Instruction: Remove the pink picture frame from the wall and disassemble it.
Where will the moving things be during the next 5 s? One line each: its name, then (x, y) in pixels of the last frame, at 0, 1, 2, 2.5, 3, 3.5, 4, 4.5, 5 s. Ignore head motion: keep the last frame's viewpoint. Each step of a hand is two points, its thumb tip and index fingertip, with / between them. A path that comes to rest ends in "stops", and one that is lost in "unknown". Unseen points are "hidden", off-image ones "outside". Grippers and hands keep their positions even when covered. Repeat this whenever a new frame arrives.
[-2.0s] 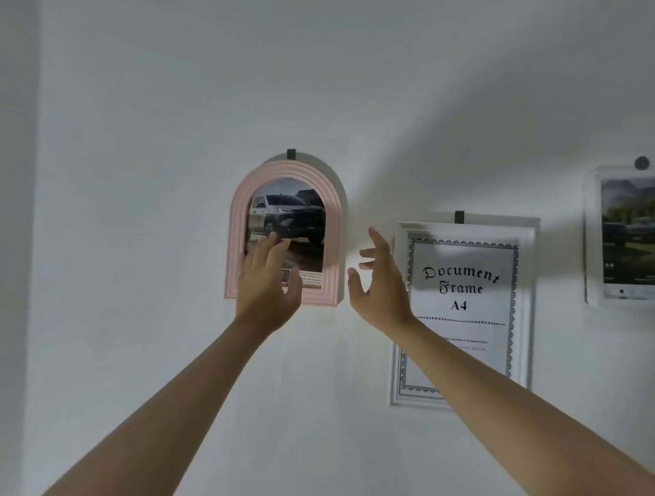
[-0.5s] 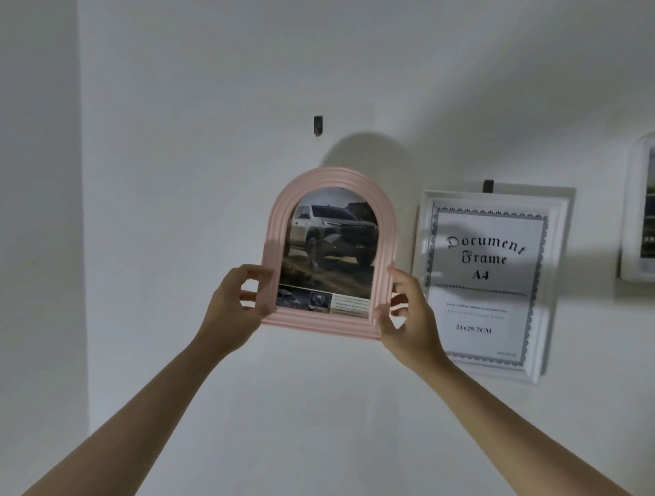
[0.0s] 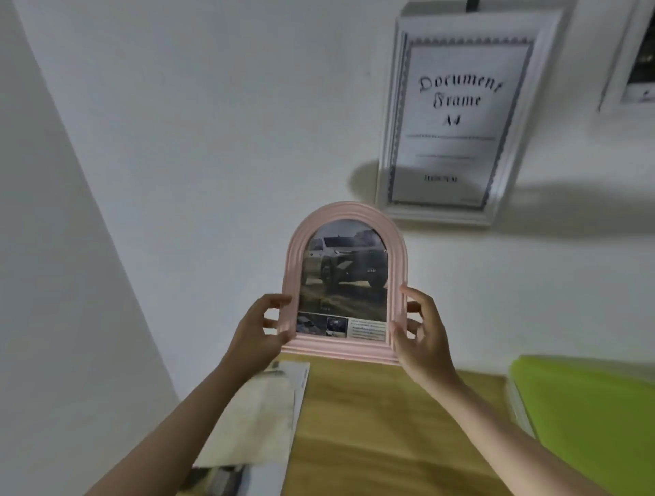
pink arched picture frame: (344, 284) (423, 441) (417, 489) outside outside outside outside outside outside
stained arched backing board: hidden hidden (415, 484) outside outside outside outside outside outside
left hand: (296, 330)/(292, 299) (451, 409)/(439, 382) outside/(363, 470) outside outside outside outside outside outside
right hand: (392, 322)/(399, 290) (440, 484)/(432, 450) outside/(470, 472) outside outside/(454, 482) (411, 456)/(410, 432) (412, 458)/(409, 430) (416, 445)/(418, 420) outside

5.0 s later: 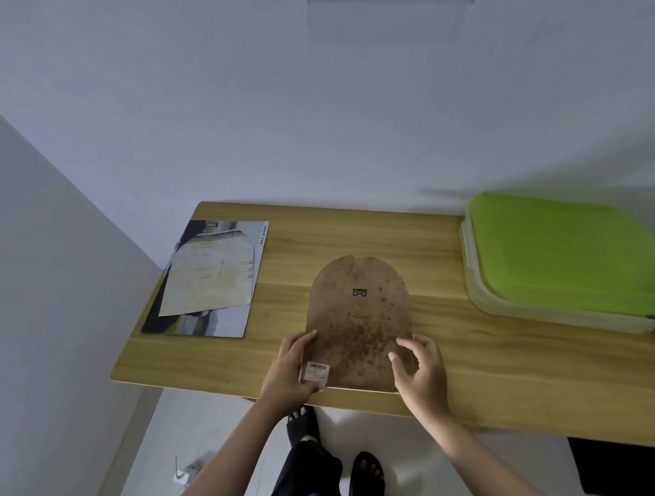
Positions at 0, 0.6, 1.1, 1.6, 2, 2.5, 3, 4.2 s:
pink arched picture frame: (358, 329) (307, 312) stops
stained arched backing board: (358, 325) (311, 296) (414, 336) stops
left hand: (324, 387)/(316, 331) (280, 357)/(270, 304) (385, 392)/(373, 334) (383, 378)/(375, 346) (296, 350)/(286, 331) (278, 350)/(262, 331) stops
right hand: (391, 360)/(396, 346) (344, 333)/(349, 313) (459, 368)/(457, 346) (454, 369)/(455, 350) (372, 333)/(370, 320) (332, 347)/(338, 333) (324, 339)/(338, 316) (328, 316)/(322, 299)

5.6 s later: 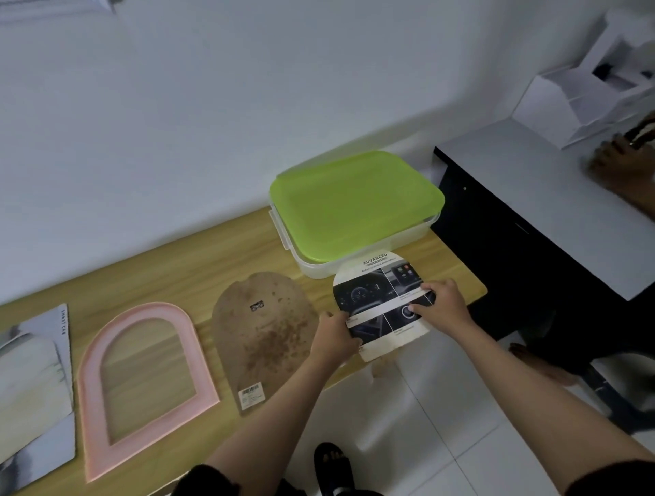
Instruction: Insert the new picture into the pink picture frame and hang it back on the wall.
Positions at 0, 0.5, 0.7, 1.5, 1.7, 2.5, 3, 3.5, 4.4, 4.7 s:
arched print of white truck and dashboard: (383, 304) (382, 303) (399, 300) stops
arched dark truck print with yellowed back: (23, 394) (23, 394) (23, 394) (23, 394) (14, 403) outside (95, 386) (111, 394) (75, 399) (75, 399)
left hand: (358, 337)/(352, 314) (354, 338)/(349, 315) (312, 340)/(309, 327) outside outside outside (72, 422)/(64, 407) (104, 429)/(100, 413) (240, 360)/(227, 341) (248, 357)/(228, 340)
right hand: (410, 308)/(422, 289) (400, 301)/(404, 286) (343, 308)/(346, 297) (13, 407)/(24, 388) (12, 419)/(30, 387) (2, 377)/(11, 358) (156, 354)/(156, 334) (172, 381)/(188, 347) (286, 324)/(299, 304) (290, 328)/(298, 308)

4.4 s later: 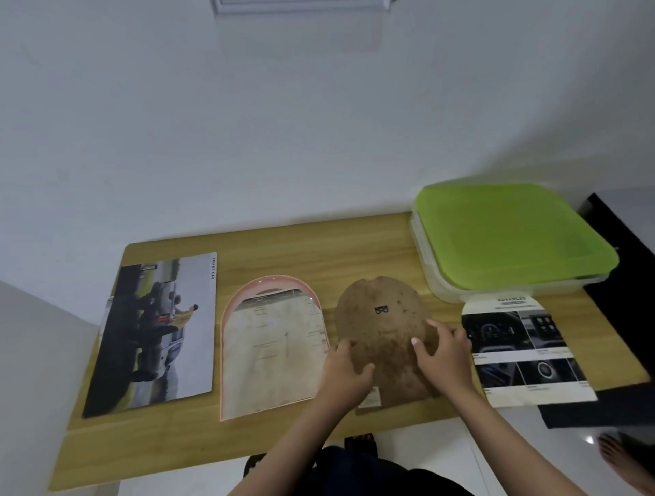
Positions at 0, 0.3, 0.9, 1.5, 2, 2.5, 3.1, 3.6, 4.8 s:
stained arched backing board: (388, 341) (390, 341) (326, 345) (277, 343) (278, 343) (281, 341) stops
left hand: (372, 360)/(356, 336) (376, 358)/(355, 334) (292, 370)/(278, 346) (241, 374)/(229, 352) (252, 408)/(230, 354) (250, 405)/(230, 349) (244, 379)/(237, 346) (251, 359)/(233, 308) (243, 357)/(234, 304)
right hand: (414, 338)/(427, 322) (416, 344)/(424, 325) (351, 346)/(362, 325) (300, 345)/(309, 322) (307, 365)/(315, 326) (314, 372)/(320, 329) (306, 350)/(314, 318) (295, 331)/(303, 288) (295, 331)/(298, 288)

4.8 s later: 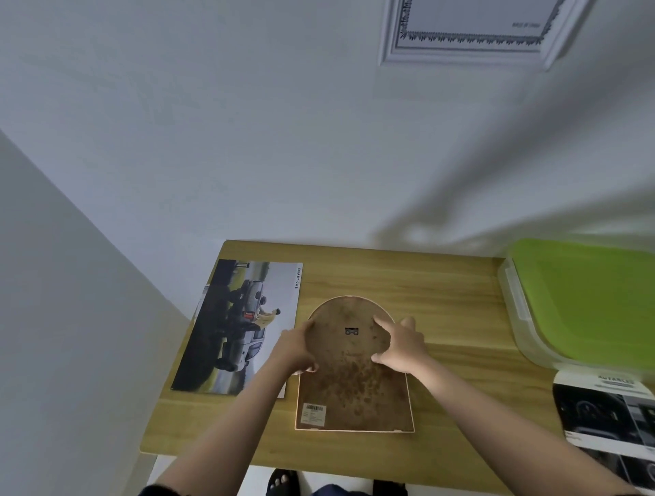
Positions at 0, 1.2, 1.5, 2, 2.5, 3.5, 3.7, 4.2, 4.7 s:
pink arched picture frame: (354, 366) (363, 277) (368, 266) (325, 253) (281, 159) outside outside outside outside
arched dark truck print with yellowed back: hidden hidden hidden (327, 246) (280, 155) outside outside stops
left hand: (318, 370)/(314, 316) (378, 274)/(377, 255) (380, 273)/(379, 253) (300, 236)/(296, 206) (221, 178)/(216, 149) outside outside outside outside
right hand: (369, 356)/(376, 314) (387, 237)/(418, 193) (394, 226)/(408, 195) (394, 225)/(390, 191) (358, 112)/(357, 79) outside outside outside outside

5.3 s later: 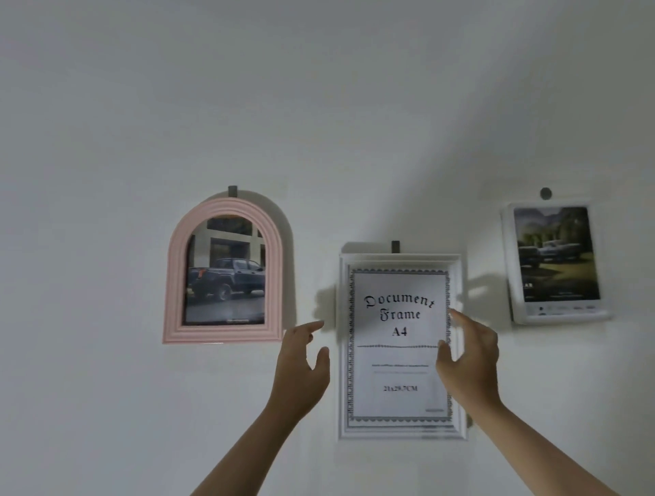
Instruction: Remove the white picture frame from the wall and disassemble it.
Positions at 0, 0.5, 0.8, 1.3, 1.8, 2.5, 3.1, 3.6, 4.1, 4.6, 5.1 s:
white A4 document frame: (401, 345) (405, 351) (414, 374) outside outside outside outside outside outside outside outside
left hand: (324, 349)/(327, 322) (344, 352)/(352, 336) (339, 389)/(350, 366) outside outside outside outside outside unknown
right hand: (442, 347)/(447, 313) (460, 355)/(461, 324) (478, 365)/(480, 341) outside outside outside outside outside outside outside outside

